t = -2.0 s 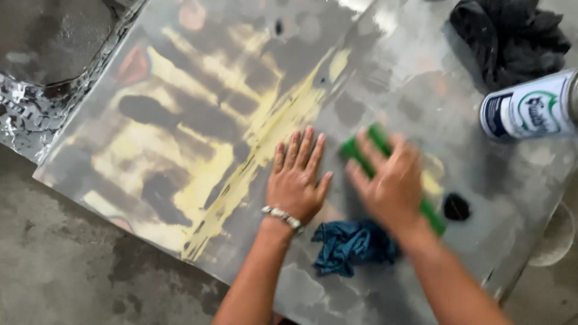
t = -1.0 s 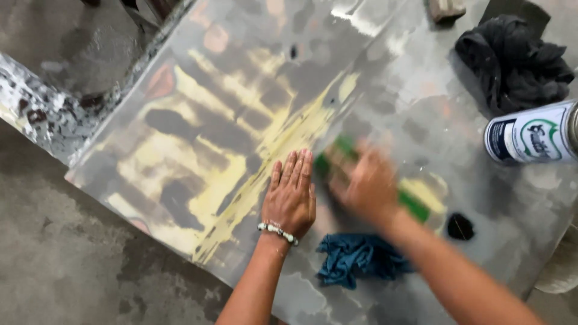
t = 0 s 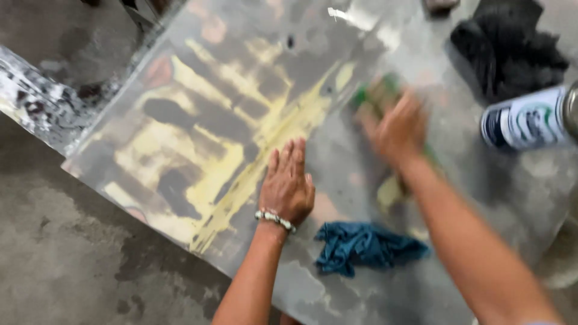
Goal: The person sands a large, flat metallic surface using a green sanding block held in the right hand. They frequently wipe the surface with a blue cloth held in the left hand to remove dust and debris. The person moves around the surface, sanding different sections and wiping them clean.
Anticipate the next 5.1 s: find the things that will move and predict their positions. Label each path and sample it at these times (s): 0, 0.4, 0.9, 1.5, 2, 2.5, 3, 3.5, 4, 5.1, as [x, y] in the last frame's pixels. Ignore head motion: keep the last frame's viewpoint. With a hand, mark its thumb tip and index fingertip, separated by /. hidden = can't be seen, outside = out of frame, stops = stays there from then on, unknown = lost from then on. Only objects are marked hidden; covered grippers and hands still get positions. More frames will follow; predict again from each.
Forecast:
green sanding block: [399, 131] [401, 122] [365, 183] [370, 215] [421, 180] [392, 178] [346, 201] [361, 157] [296, 224] [286, 248]
blue cloth: [366, 247] [366, 247] [366, 247] [304, 241] [326, 252] [301, 239] [302, 244] [272, 249] [251, 245] [204, 320]
left hand: [308, 177]/[299, 137] [309, 197]/[288, 158] [345, 256]/[335, 217] [286, 238]/[276, 223] [325, 257]/[303, 223] [292, 241]/[287, 216] [299, 249]/[292, 232] [274, 256]/[265, 242] [245, 249]/[243, 234] [204, 311]/[196, 284]
right hand: [361, 114]/[399, 89] [357, 106]/[374, 77] [324, 167]/[351, 126] [334, 192]/[373, 153] [382, 161]/[395, 132] [345, 173]/[367, 144] [302, 201]/[300, 168] [317, 143]/[333, 113] [255, 220]/[248, 190] [253, 238]/[248, 209]

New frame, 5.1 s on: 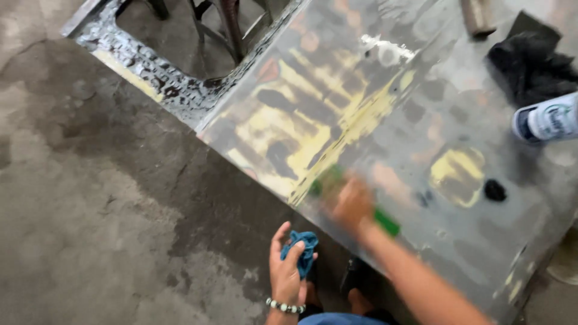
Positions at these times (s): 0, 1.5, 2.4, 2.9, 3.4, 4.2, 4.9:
green sanding block: [354, 203] [337, 210] [349, 214] [317, 180] [335, 199] [332, 194] [323, 198]
blue cloth: [301, 251] [300, 236] [307, 244] [322, 252] [343, 249] [371, 237] [362, 232]
left hand: [301, 243]/[289, 226] [302, 225]/[295, 221] [308, 233]/[301, 228] [323, 238]/[315, 235] [349, 238]/[339, 234] [394, 243]/[385, 236] [384, 196]/[373, 179]
right hand: [323, 198]/[324, 173] [305, 213]/[298, 191] [313, 218]/[296, 201] [290, 196]/[271, 180] [319, 223]/[295, 218] [319, 219]/[294, 223] [315, 227]/[291, 237]

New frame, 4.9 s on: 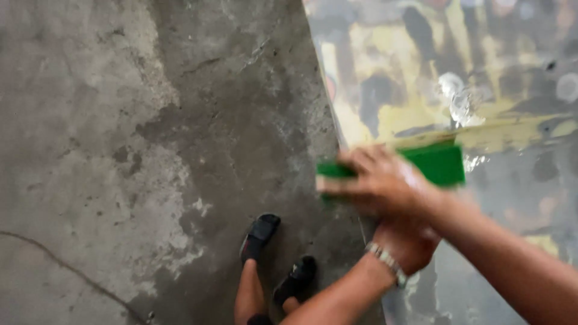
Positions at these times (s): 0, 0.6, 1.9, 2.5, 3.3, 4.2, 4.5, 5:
green sanding block: [391, 172] [391, 119] [398, 176] [408, 212] [402, 172] [368, 122] [372, 158] [367, 122]
blue cloth: [421, 275] [428, 293] stops
left hand: [439, 226]/[441, 200] [385, 213]/[355, 175] [392, 271]/[355, 232] [385, 286]/[357, 243] [381, 226]/[343, 186] [366, 188]/[336, 159] [372, 188]/[354, 164] [368, 192]/[337, 161]
right hand: [346, 201]/[317, 189] [346, 130]/[342, 92] [351, 204]/[313, 180] [355, 225]/[327, 201] [362, 181]/[350, 146] [323, 137]/[305, 102] [328, 169]/[311, 133] [324, 132]/[307, 94]

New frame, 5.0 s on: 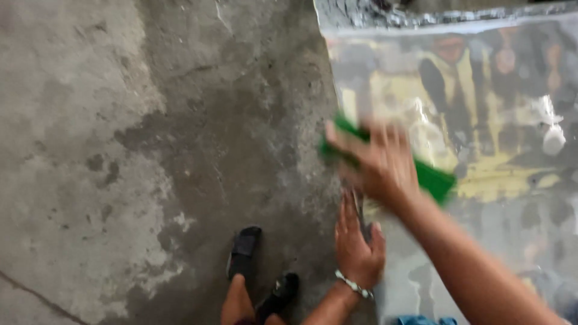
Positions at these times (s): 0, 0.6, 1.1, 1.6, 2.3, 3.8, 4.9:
green sanding block: [387, 162] [366, 110] [361, 123] [393, 134] [385, 142] [334, 141] [349, 180]
left hand: [378, 226]/[348, 193] [375, 217]/[342, 186] [377, 194]/[342, 158] [386, 235]/[355, 204] [368, 240]/[354, 213] [353, 139]/[319, 112] [379, 172]/[351, 139]
right hand: [340, 166]/[329, 129] [320, 101]/[326, 63] [332, 112]/[335, 74] [339, 142]/[338, 106] [331, 134]/[330, 97] [398, 148]/[411, 121] [402, 148]/[413, 123]

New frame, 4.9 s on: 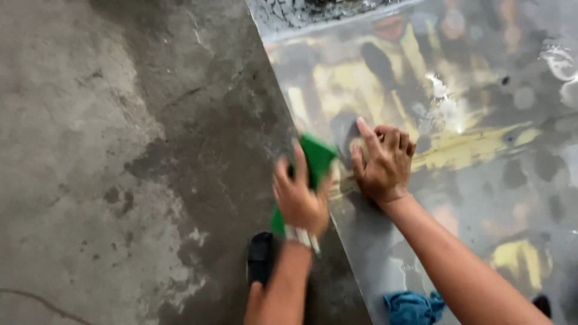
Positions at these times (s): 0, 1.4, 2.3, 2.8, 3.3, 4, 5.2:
green sanding block: [304, 185] [286, 143] [289, 179] [293, 197] [283, 174] [288, 227] [246, 81]
blue cloth: [413, 308] [413, 308] [413, 308] [413, 308] [413, 308] [411, 307] [322, 110]
left hand: [334, 172]/[298, 145] [290, 127]/[267, 106] [295, 156]/[276, 137] [298, 175]/[276, 154] [288, 153]/[265, 135] [286, 200]/[276, 183] [266, 85]/[233, 62]
right hand: [357, 145]/[363, 118] [353, 143]/[357, 116] [343, 144]/[346, 119] [342, 145]/[344, 119] [341, 146]/[343, 120] [387, 309]/[389, 305] [319, 100]/[320, 100]

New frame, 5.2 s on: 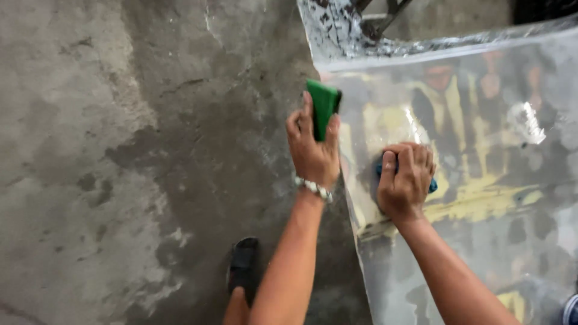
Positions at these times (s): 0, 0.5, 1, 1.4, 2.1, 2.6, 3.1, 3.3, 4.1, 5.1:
green sanding block: [320, 126] [344, 188] [357, 213] [356, 217] [333, 121] [346, 184] [343, 182] [321, 97] [314, 100] [339, 207]
blue cloth: [407, 177] [416, 170] [418, 170] [423, 172] [417, 165] [415, 174] [414, 173] [413, 165] [414, 171] [415, 175]
left hand: [340, 134]/[310, 107] [360, 167]/[331, 140] [375, 197]/[348, 165] [364, 180]/[336, 158] [349, 130]/[324, 105] [360, 147]/[336, 121] [361, 166]/[334, 138] [337, 90]/[311, 63] [328, 88]/[304, 69] [335, 164]/[325, 145]
right hand: [389, 156]/[387, 154] [388, 153]/[391, 149] [389, 153]/[393, 147] [392, 149]/[393, 144] [389, 150]/[393, 138] [389, 158]/[396, 134] [388, 161]/[394, 136] stops

